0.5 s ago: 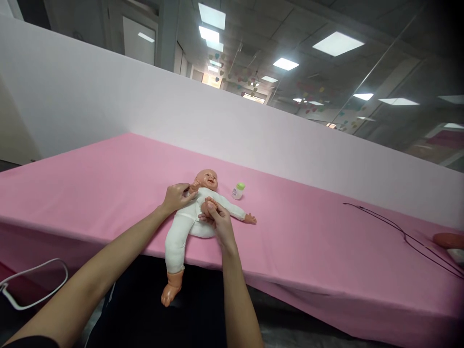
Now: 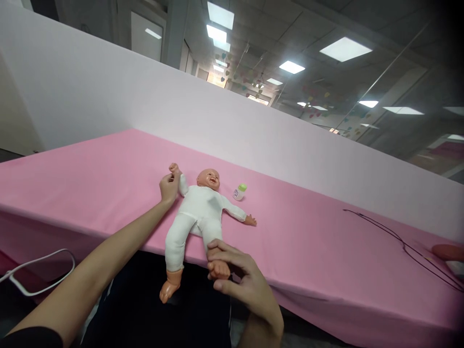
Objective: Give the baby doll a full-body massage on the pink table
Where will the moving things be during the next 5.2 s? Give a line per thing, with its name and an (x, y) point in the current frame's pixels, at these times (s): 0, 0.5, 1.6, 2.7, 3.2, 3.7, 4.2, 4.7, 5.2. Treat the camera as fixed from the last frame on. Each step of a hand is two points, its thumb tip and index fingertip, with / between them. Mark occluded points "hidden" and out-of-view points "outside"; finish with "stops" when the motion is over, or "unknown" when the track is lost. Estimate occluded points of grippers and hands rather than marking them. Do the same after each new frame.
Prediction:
left hand: (178, 171)/(175, 183) (195, 184)/(189, 190) (174, 171)/(172, 184) (190, 182)/(186, 188) (185, 176)/(180, 186) (201, 195)/(197, 195) (176, 172)/(174, 183) (193, 184)/(186, 191) (196, 185)/(191, 190)
right hand: (213, 287)/(208, 266) (224, 220)/(221, 212) (212, 319)/(201, 287) (213, 232)/(210, 221) (216, 270)/(211, 251) (209, 217)/(207, 209) (208, 296)/(198, 269) (195, 253)/(192, 237) (225, 217)/(219, 216)

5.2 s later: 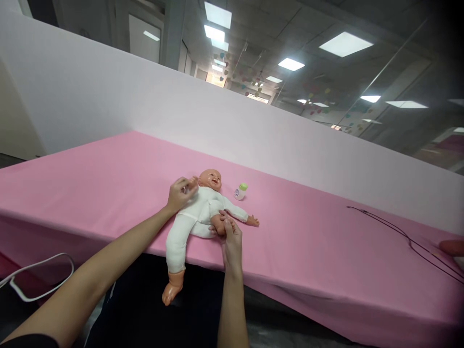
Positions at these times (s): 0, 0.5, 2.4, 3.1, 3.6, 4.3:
left hand: (196, 185)/(191, 190) (174, 173)/(172, 186) (183, 176)/(180, 185) (170, 174)/(162, 169) (172, 180)/(157, 169) (208, 182)/(192, 173)
right hand: (227, 217)/(220, 215) (218, 297)/(214, 279) (200, 275)/(197, 256) (213, 337)/(195, 308) (219, 337)/(199, 313) unknown

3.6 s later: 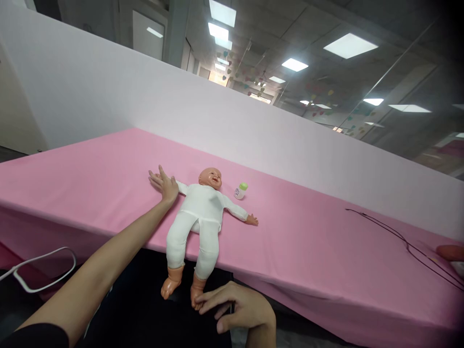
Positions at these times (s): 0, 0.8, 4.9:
left hand: (173, 178)/(159, 166) (209, 181)/(193, 172) (219, 220)/(212, 198)

